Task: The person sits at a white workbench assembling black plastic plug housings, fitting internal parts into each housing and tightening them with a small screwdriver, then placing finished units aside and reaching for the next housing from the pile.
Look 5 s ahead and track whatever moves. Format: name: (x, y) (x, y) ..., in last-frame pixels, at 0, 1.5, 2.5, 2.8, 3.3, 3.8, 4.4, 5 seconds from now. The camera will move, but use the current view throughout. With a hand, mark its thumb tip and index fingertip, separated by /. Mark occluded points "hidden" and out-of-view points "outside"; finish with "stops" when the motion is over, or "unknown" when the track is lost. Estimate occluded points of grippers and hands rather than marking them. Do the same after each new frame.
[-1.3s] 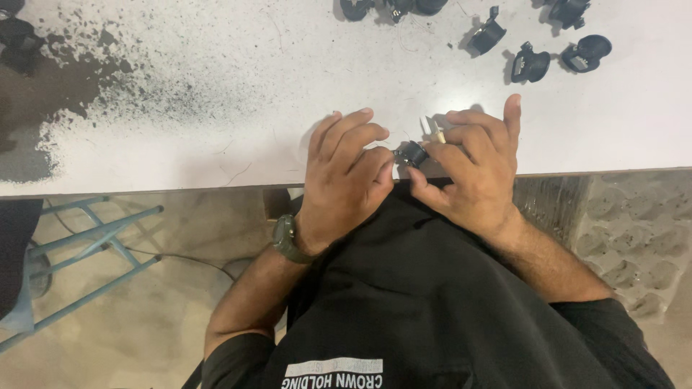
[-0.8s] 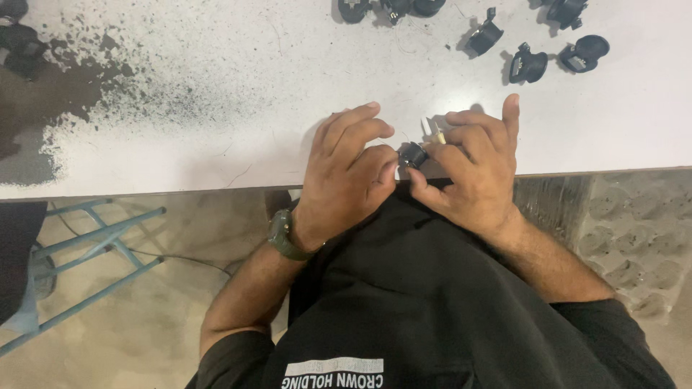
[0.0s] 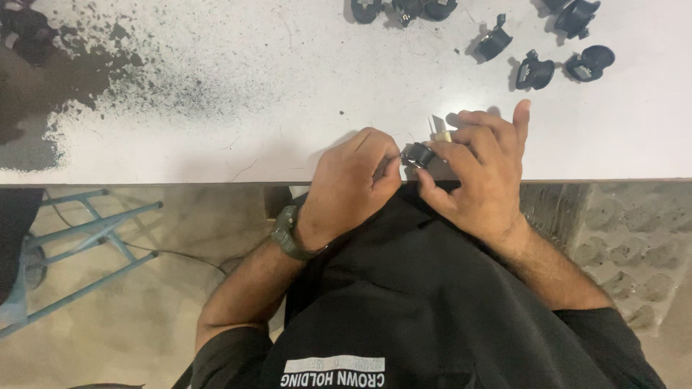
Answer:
small cream-handled blade tool: (443, 132) (455, 124) (452, 128) (454, 130) (440, 174) (438, 175) (436, 174) (439, 147)
black plastic plug housing: (417, 156) (524, 54) stops
black plastic plug housing: (365, 10) (364, 38) (423, 145) (426, 145) (424, 147) (421, 145) stops
left hand: (397, 163)/(389, 158) (364, 50)/(360, 16) (408, 160)/(408, 131) (409, 160)/(411, 150) (408, 163)/(407, 153) (410, 167)/(410, 162) (406, 160)/(402, 158) (402, 163)/(403, 156)
right hand: (422, 172)/(434, 150) (459, 148)/(441, 137) (425, 163)/(441, 139) (424, 162)/(443, 141) (437, 174)/(446, 168) (434, 172)/(437, 169) (431, 177)/(438, 175) (430, 167)/(430, 173)

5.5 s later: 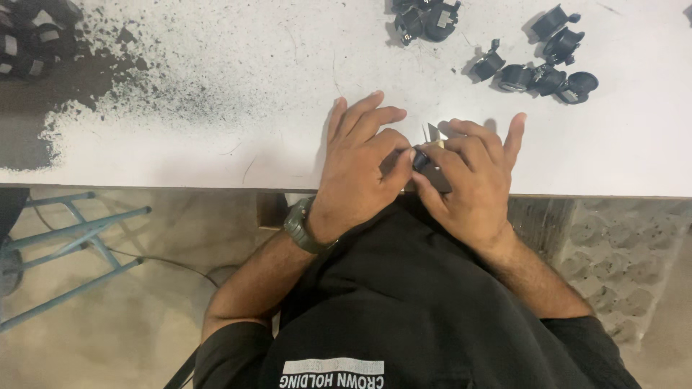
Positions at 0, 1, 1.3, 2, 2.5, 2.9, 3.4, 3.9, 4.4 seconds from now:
small cream-handled blade tool: (437, 139) (435, 151) (434, 149) (436, 201) (434, 196) (520, 130) (536, 8) (440, 140) (455, 171)
black plastic plug housing: (419, 159) (413, 168) (415, 169) (424, 170) (424, 171) (513, 96) hidden hidden hidden
black plastic plug housing: (408, 26) (408, 26) (408, 26) (408, 26) (408, 26) (408, 26) (401, 42) (416, 161) (415, 159)
black plastic plug housing: (577, 88) (577, 88) (577, 88) (577, 88) (577, 88) (577, 88) (653, 22) hidden hidden
left hand: (408, 158)/(403, 155) (391, 178)/(392, 174) (402, 173)/(401, 162) (406, 178)/(401, 174) (407, 180)/(402, 177) (395, 115)/(389, 88) (395, 55)/(404, 36) (402, 173)/(417, 147) (397, 179)/(396, 171)
right hand: (417, 177)/(428, 152) (412, 182)/(425, 163) (412, 184)/(424, 163) (430, 198)/(438, 193) (431, 194)/(435, 192) (498, 141)/(512, 131) (538, 33)/(523, 33) (414, 181)/(424, 146) (435, 180)/(436, 174)

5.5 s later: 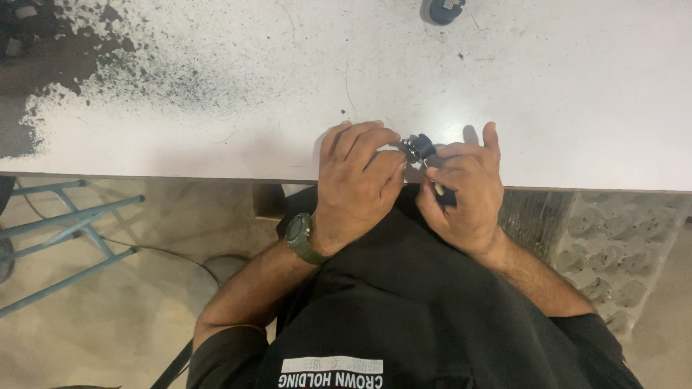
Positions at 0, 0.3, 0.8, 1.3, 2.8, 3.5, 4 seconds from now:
small cream-handled blade tool: (435, 182) (435, 181) (434, 181) (434, 183) (432, 160) (442, 126) (438, 130)
left hand: (400, 166)/(400, 161) (402, 171)/(402, 166) (410, 169)/(403, 152) (408, 167)/(407, 162) (396, 158)/(394, 148) (408, 134)/(402, 133) (401, 157)/(400, 150)
right hand: (427, 177)/(434, 177) (429, 178)/(435, 175) (426, 175)/(434, 174) (425, 177)/(432, 175) (436, 165)/(432, 164) (417, 163)/(428, 137) (409, 164)/(425, 142)

